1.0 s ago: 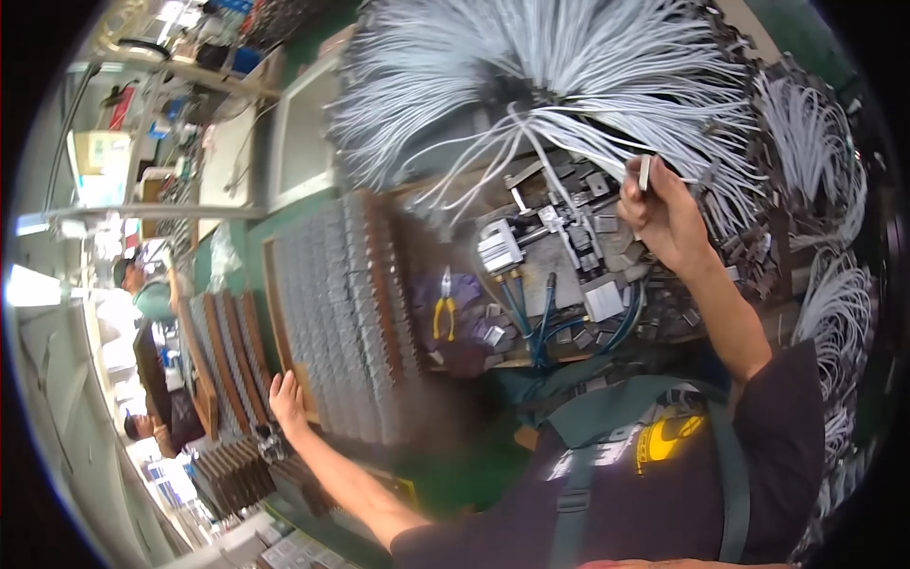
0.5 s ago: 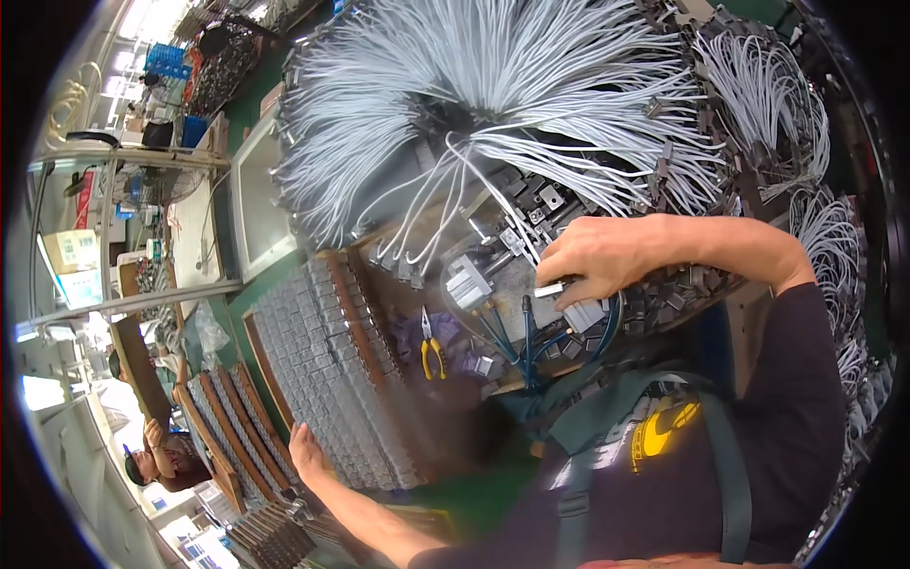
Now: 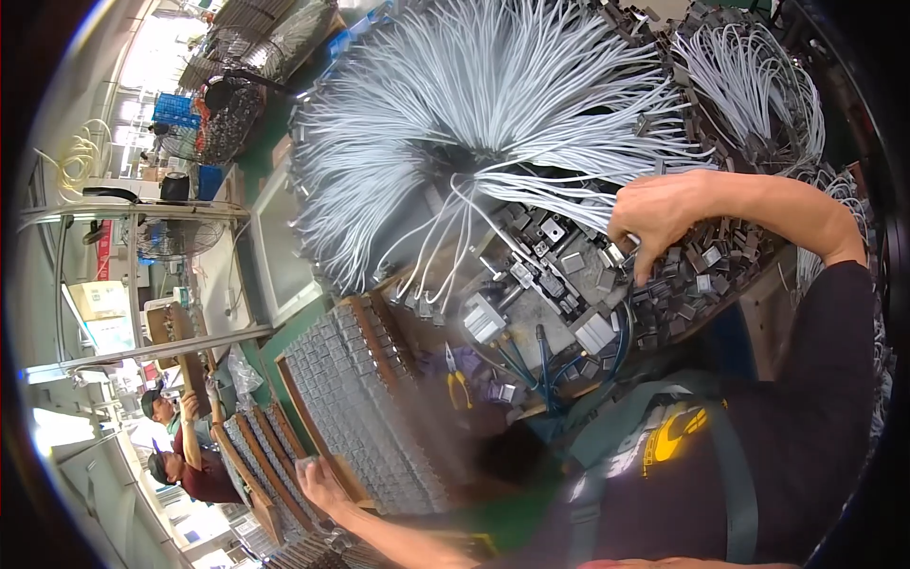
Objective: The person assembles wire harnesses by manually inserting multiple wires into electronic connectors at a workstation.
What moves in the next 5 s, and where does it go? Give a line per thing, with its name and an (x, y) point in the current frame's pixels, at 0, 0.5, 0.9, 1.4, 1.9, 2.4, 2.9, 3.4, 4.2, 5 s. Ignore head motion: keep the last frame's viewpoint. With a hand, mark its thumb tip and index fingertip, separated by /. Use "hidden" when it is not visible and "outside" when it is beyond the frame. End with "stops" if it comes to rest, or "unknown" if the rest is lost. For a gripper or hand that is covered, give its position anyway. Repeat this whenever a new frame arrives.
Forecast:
white cable with metal connector: (496, 230) (496, 230) (454, 244) (443, 264) stops
white cable with metal connector: (562, 208) (534, 220) (521, 224) (520, 236) (512, 251) (496, 254) (516, 235) (522, 224) (514, 227) (514, 227)
small gray connector block: (307, 467) (528, 276) (480, 313) (536, 325) (537, 347) (523, 351) (537, 328) (540, 285) hidden hidden
left hand: (313, 466)/(302, 458) (559, 298)/(540, 257) (490, 323)/(475, 287) (556, 344)/(536, 301) (555, 362)/(527, 329) (544, 360)/(504, 331) (547, 336)/(524, 322) (551, 288)/(529, 285) (543, 282)/(496, 260) (582, 249)/(563, 228)
right hand: (649, 281)/(638, 247) (604, 286)/(573, 276) (559, 309)/(550, 278) (562, 324)/(546, 302) (552, 329)/(517, 303) (518, 318)/(528, 320) (529, 312)/(537, 301) (563, 308)/(553, 272) (567, 245)/(558, 224) (577, 217)/(560, 195)

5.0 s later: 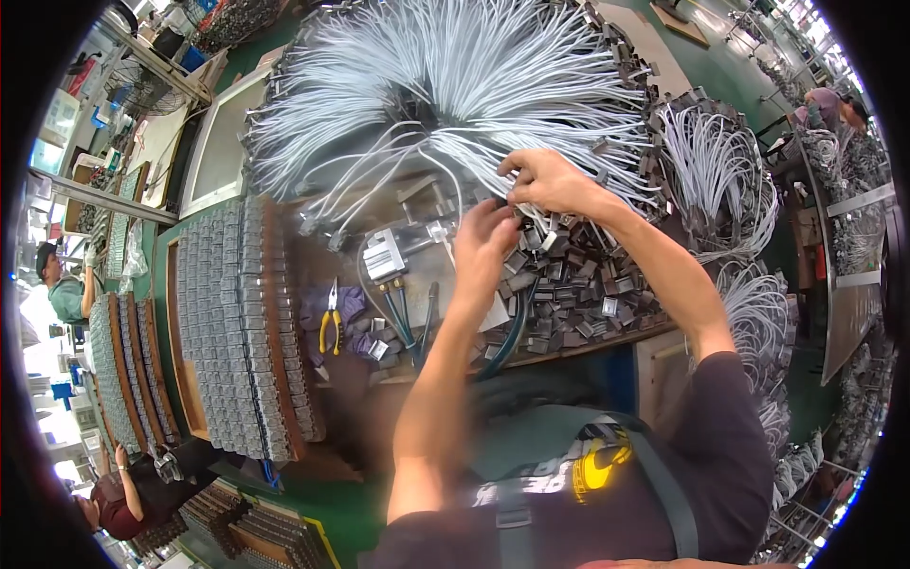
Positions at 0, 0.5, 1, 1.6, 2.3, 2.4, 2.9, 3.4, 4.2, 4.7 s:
white cable with metal connector: (498, 185) (513, 196) (499, 191) (499, 191) (492, 191) (492, 205) (518, 176) (472, 195) (461, 175) (456, 195)
small gray connector block: hidden hidden hidden hidden hidden hidden (187, 373) (221, 245) (453, 281) (455, 284)
left hand: (509, 221)/(497, 202) (506, 197)/(518, 193) (517, 201)/(521, 198) (402, 281)/(391, 253) (180, 371)/(176, 363) (182, 367)/(180, 359) (189, 363)/(184, 356) (231, 260)/(217, 227) (458, 302)/(454, 259) (467, 300)/(460, 258)
right hand: (515, 195)/(507, 173) (552, 257)/(540, 233) (527, 264)/(525, 234) (537, 238)/(537, 228) (529, 226)/(525, 217) (532, 267)/(513, 242) (580, 231)/(566, 215) (543, 280)/(525, 255) (482, 267)/(470, 236) (477, 273)/(453, 244)

